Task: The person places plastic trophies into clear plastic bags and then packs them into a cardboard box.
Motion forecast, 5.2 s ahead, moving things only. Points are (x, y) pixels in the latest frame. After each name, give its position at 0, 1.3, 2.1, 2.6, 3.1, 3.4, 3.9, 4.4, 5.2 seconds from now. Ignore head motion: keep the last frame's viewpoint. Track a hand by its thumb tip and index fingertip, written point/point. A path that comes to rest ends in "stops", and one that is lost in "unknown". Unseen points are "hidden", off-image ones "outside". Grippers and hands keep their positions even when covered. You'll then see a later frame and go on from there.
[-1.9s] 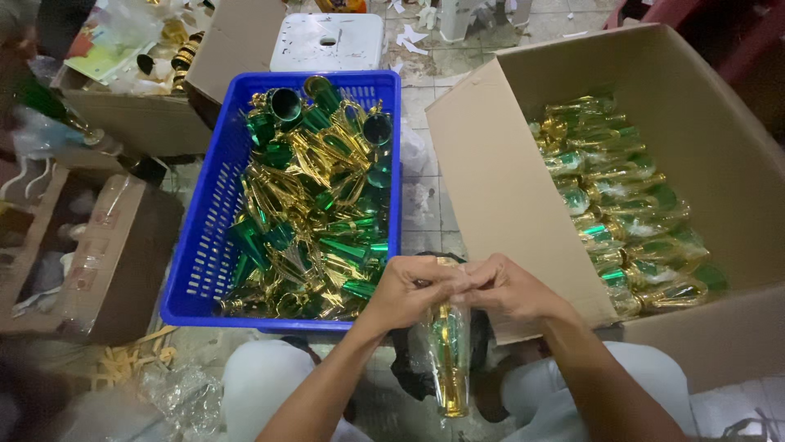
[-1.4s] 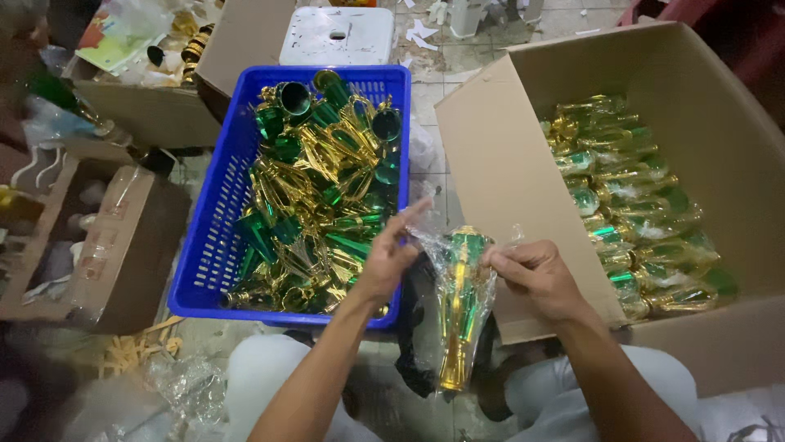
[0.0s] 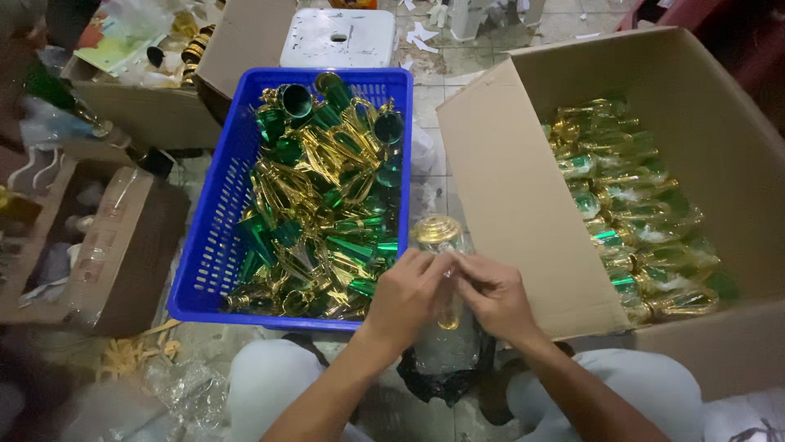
green and gold trophy in clear bag: (442, 270) (475, 292) (459, 308) (455, 316) (460, 305) (472, 298) (461, 298) (452, 298) (437, 272)
left hand: (446, 279)/(455, 269) (398, 221)/(399, 225) (474, 267)/(450, 243) (459, 259)/(463, 258) (424, 230)/(442, 240) (443, 282)/(448, 239) (448, 274)/(455, 279) (442, 276)/(443, 276) (458, 289)/(454, 286)
right hand: (452, 280)/(448, 258) (507, 247)/(510, 220) (476, 263)/(497, 209) (450, 293)/(456, 264) (483, 267)/(466, 273) (507, 251)/(493, 259) (461, 271)/(454, 258) (460, 266)/(452, 250) (443, 285)/(438, 293)

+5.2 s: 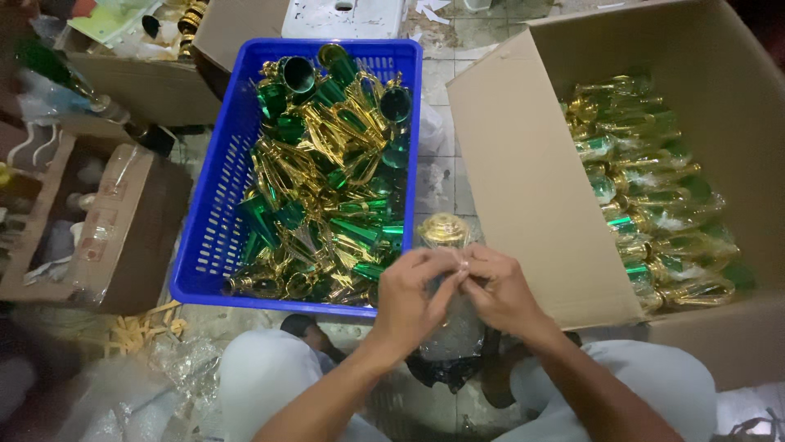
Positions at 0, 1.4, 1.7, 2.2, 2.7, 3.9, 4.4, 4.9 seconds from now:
green and gold trophy in clear bag: (444, 260) (463, 307) (458, 285) (461, 287) (465, 290) (449, 279) (451, 297) (466, 299)
left hand: (466, 279)/(461, 275) (455, 258)/(461, 260) (457, 270)/(465, 267) (466, 276)/(468, 267) (471, 264)/(476, 265) (447, 258)/(449, 263) (439, 264)/(442, 262) (460, 257)/(461, 259)
right hand: (450, 274)/(444, 281) (455, 250)/(472, 281) (465, 252)/(463, 257) (468, 253)/(451, 231) (463, 253)/(445, 225) (455, 258)/(452, 257) (464, 262)/(458, 253) (463, 277)/(460, 262)

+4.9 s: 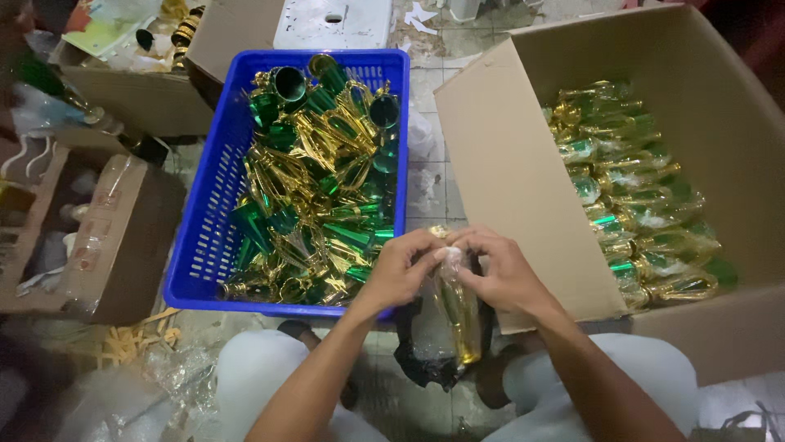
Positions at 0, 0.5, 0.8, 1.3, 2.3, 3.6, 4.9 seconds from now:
green and gold trophy in clear bag: (455, 297) (443, 260) (443, 264) (450, 264) (434, 246) (453, 265) (435, 245)
left hand: (448, 257)/(449, 258) (443, 248)/(442, 246) (421, 228)/(416, 223) (428, 234)/(425, 238) (445, 253)/(436, 252) (449, 260)/(454, 249) (447, 244)/(446, 248)
right hand: (452, 276)/(449, 261) (459, 250)/(449, 247) (463, 241)/(447, 252) (462, 250)/(458, 248) (439, 265)/(444, 248) (458, 261)/(456, 255) (449, 248)/(449, 246)

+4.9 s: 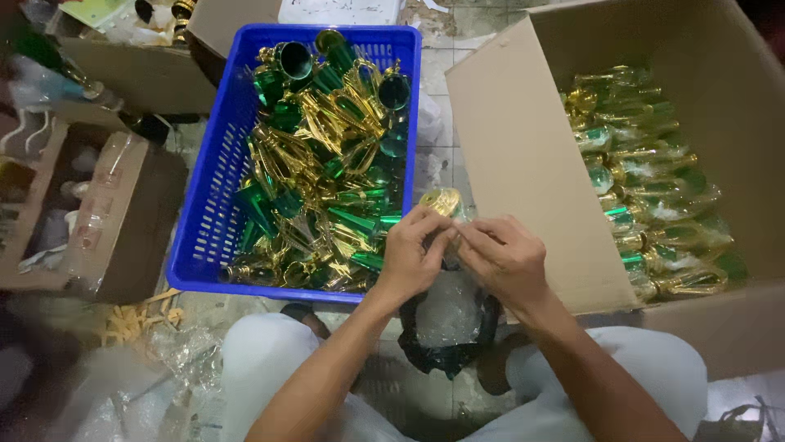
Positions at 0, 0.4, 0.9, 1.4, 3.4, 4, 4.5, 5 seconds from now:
green and gold trophy in clear bag: (445, 233) (448, 249) (463, 271) (447, 247) (553, 108) (556, 102) (556, 102) hidden
left hand: (458, 233)/(456, 237) (454, 235)/(449, 242) (456, 234)/(453, 245) (438, 219)/(435, 228) unknown
right hand: (460, 237)/(460, 235) (463, 242)/(460, 239) (460, 252)/(461, 243) (456, 237)/(456, 236) (551, 151)/(542, 137) (545, 148)/(544, 125) (574, 118)/(576, 111) (517, 209)/(511, 199)

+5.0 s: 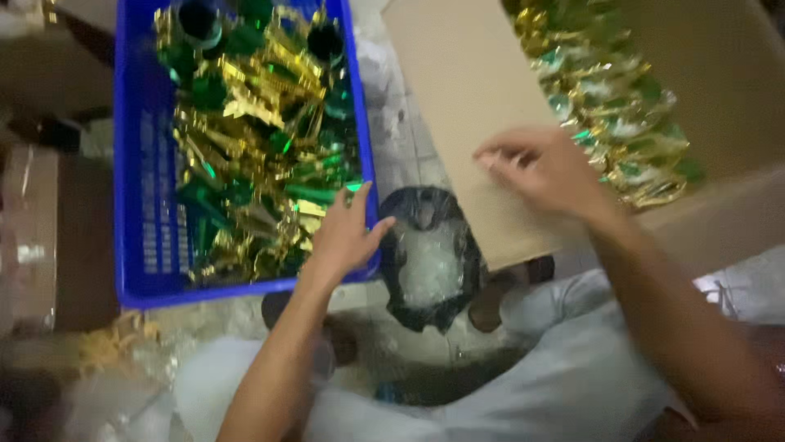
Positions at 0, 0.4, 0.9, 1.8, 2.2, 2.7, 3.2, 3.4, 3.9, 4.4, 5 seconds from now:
clear plastic bag: hidden (430, 265) (431, 274) (424, 226) (437, 222) (410, 212) (415, 229) (409, 207) (444, 227) (462, 252) (394, 205)
left hand: (394, 227)/(368, 190) (363, 274)/(351, 243) (345, 279)/(333, 252) (392, 224)/(399, 233) (389, 228)/(390, 221) (401, 222)/(380, 239) (396, 222)/(389, 236) (355, 210)/(361, 227) (474, 283)/(464, 285) (403, 262)/(399, 268) (300, 190)/(318, 210)
right hand: (484, 167)/(476, 157) (441, 288)/(443, 283) (426, 280)/(431, 264) (447, 217)/(450, 193) (479, 173)/(476, 199) (421, 237)/(432, 217) (444, 206)/(439, 204) (451, 200)/(479, 161) (428, 221)/(424, 190) (388, 289)/(416, 186) (430, 259)/(494, 143)

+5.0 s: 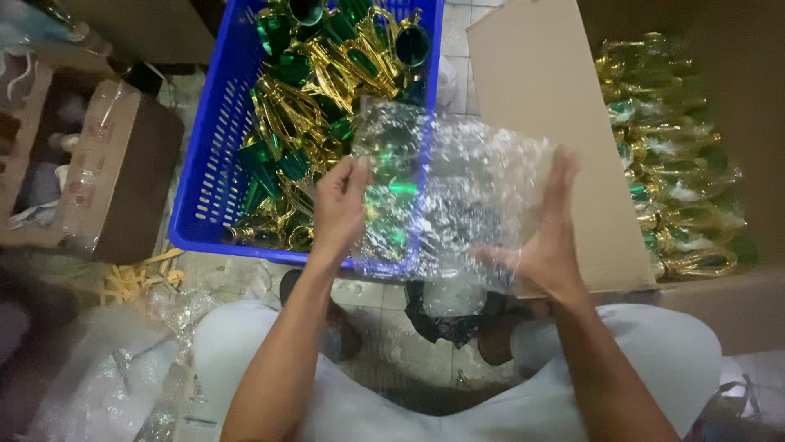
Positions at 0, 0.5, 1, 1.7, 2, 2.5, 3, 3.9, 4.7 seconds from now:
clear plastic bag: (448, 196) (457, 230) (406, 248) (14, 218) outside (49, 159) (187, 91) (103, 104) (199, 79)
green trophy cup with gold handles: (302, 183) (302, 183) (302, 183) (302, 183) (296, 177) (310, 161) (209, 88) (157, 90) (255, 91)
gold trophy lid: hidden hidden hidden hidden hidden hidden hidden (359, 252) (361, 169)
left hand: (362, 165)/(372, 188) (437, 229)/(396, 218) (375, 227)/(375, 233) outside outside (101, 180)/(73, 169) (212, 133)/(220, 134) (140, 130)/(159, 147) (235, 134)/(237, 137)
right hand: (471, 256)/(560, 155) (506, 218)/(509, 249) (426, 236)/(444, 262) (323, 184)/(329, 155) (296, 196)/(302, 160) (312, 184)/(324, 147) (229, 127)/(221, 49) (380, 267)/(383, 272) (367, 184)/(375, 165)

